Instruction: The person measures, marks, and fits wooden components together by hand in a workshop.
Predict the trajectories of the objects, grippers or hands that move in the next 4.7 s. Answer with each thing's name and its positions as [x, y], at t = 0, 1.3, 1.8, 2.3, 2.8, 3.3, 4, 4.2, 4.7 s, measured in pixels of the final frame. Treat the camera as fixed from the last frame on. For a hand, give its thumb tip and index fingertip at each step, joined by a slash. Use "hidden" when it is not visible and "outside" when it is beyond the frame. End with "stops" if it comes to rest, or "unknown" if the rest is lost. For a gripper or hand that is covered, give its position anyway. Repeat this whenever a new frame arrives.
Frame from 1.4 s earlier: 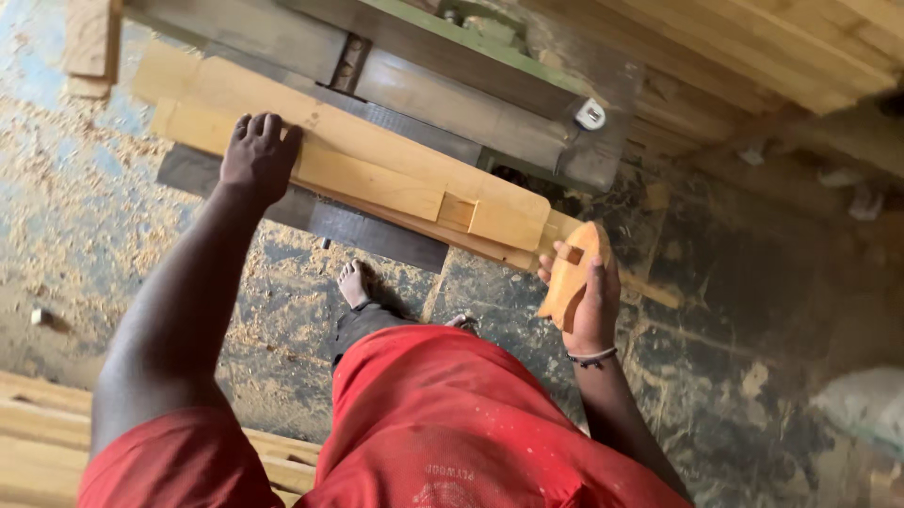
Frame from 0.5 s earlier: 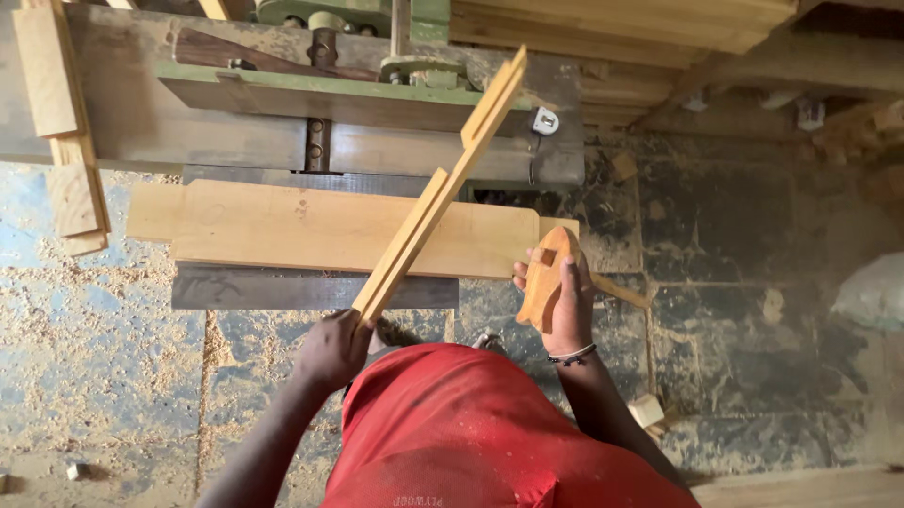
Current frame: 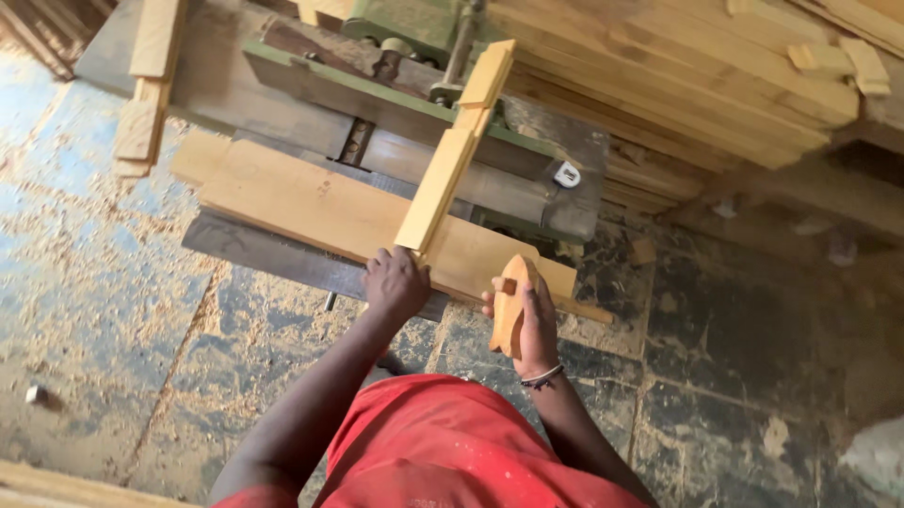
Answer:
narrow wooden rail with two notches: [445, 172] [470, 151] [470, 147] [468, 145] [460, 185] [451, 212] [463, 197] [443, 213] [407, 214]
wooden marking gauge: [513, 302] [464, 266] [472, 245] [454, 313] [475, 316] [479, 290] [526, 138] [504, 150] [431, 268]
left hand: [427, 268]/[401, 260] [440, 249]/[433, 216] [438, 251]/[436, 218] [436, 245]/[435, 214] [419, 297]/[409, 278] [458, 181]/[439, 159] [483, 136]/[475, 78] [461, 148]/[454, 93] [410, 146]/[395, 96]
right hand: [530, 284]/[518, 265] [473, 251]/[483, 230] [481, 224]/[490, 205] [460, 303]/[475, 280] [491, 305]/[493, 286] [496, 279]/[496, 260] [535, 126]/[553, 101] [509, 139]/[529, 111] [424, 269]/[450, 232]

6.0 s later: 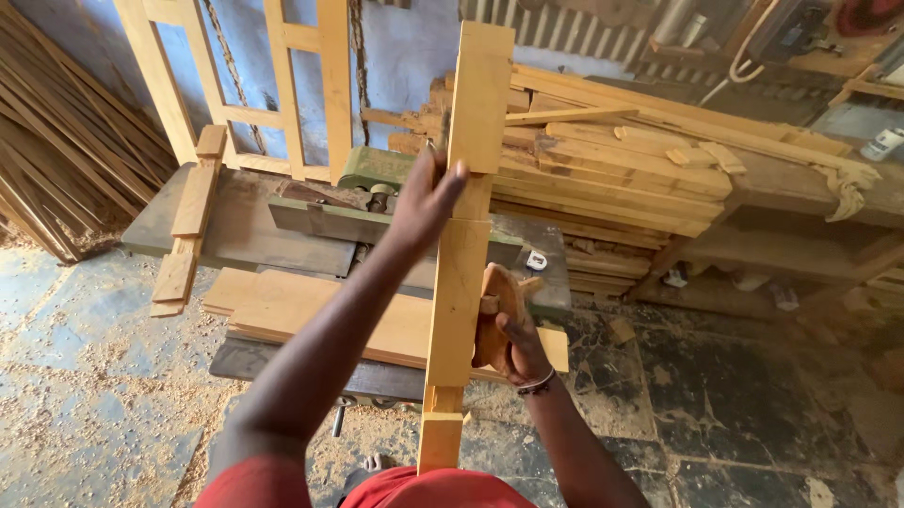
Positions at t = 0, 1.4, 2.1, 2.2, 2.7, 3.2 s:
narrow wooden rail with two notches: [459, 289] [457, 318] [476, 325] [478, 326] [478, 330] [474, 318]
wooden marking gauge: [496, 310] [512, 228] [570, 128] [579, 116] [572, 137] [537, 222]
left hand: [462, 163]/[453, 171] [482, 119]/[470, 127] [520, 123]/[501, 119] [525, 126]/[505, 126] [524, 135]/[506, 134] [506, 127]/[497, 126]
right hand: [502, 315]/[490, 267] [516, 222]/[528, 179] [600, 106]/[592, 69] [606, 97]/[596, 61] [603, 124]/[592, 86] [549, 217]/[544, 179]

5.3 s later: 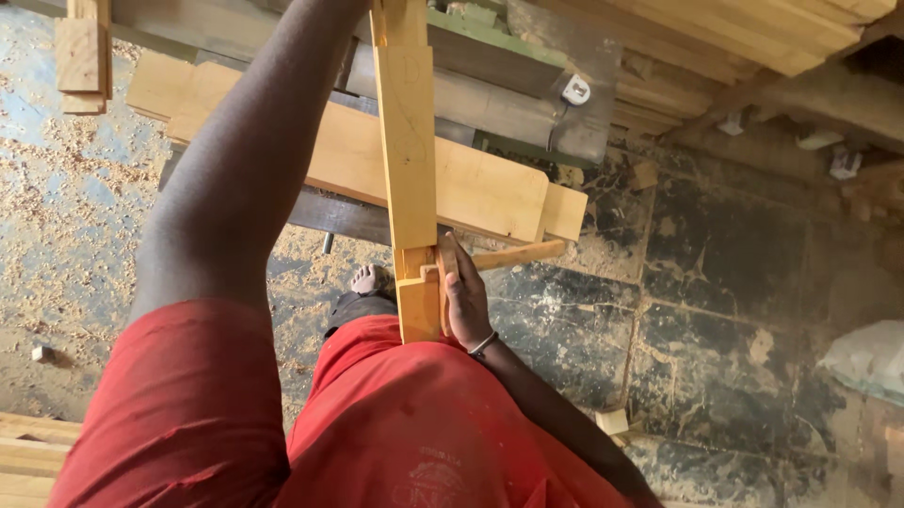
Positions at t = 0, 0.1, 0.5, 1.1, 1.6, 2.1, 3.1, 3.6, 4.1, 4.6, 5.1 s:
narrow wooden rail with two notches: hidden [410, 137] [443, 111] [454, 122] [467, 111] [474, 116] outside [480, 140] [429, 165] [430, 160] [456, 179]
wooden marking gauge: [449, 275] [453, 272] [470, 257] [480, 243] [500, 297] [543, 329] [644, 336] [588, 139] [473, 151] [475, 158] [565, 29]
right hand: [449, 271]/[450, 234] [456, 273]/[455, 237] [480, 249]/[480, 219] [484, 232]/[485, 211] [504, 283]/[504, 259] [573, 314]/[544, 304] [696, 347]/[672, 326] [640, 131]/[607, 89] [478, 139]/[482, 100] [475, 144]/[475, 109] outside

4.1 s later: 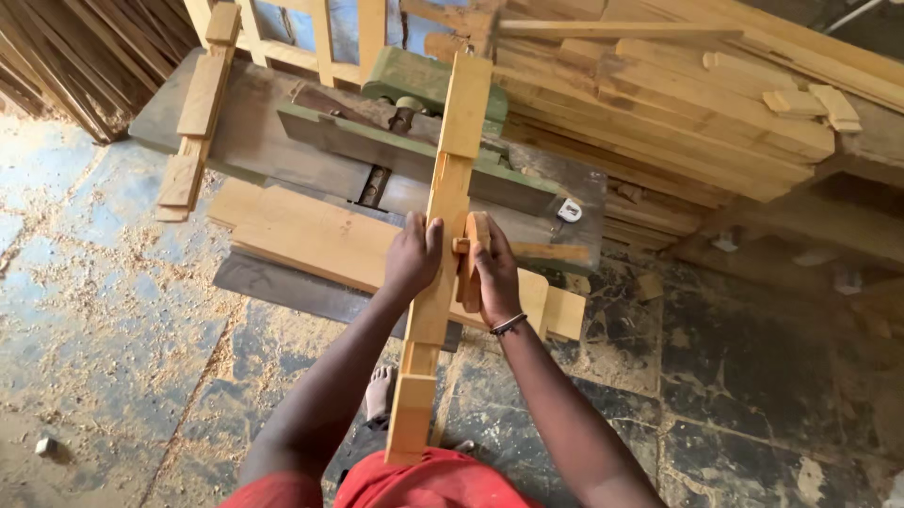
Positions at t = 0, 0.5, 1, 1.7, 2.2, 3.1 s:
narrow wooden rail with two notches: [439, 268] [441, 265] [461, 280] [465, 299] [461, 295] [477, 298]
wooden marking gauge: [475, 257] [476, 263] [542, 173] [556, 144] [532, 207] [592, 124]
left hand: [439, 227]/[427, 229] [441, 127]/[459, 146] [511, 133]/[500, 137] [520, 155]/[512, 150] [502, 143]/[498, 153] [529, 144]/[520, 149]
right hand: [478, 248]/[483, 220] [476, 252]/[477, 226] [568, 152]/[561, 131] [575, 126]/[583, 99] [543, 192]/[552, 164] [619, 106]/[615, 77]

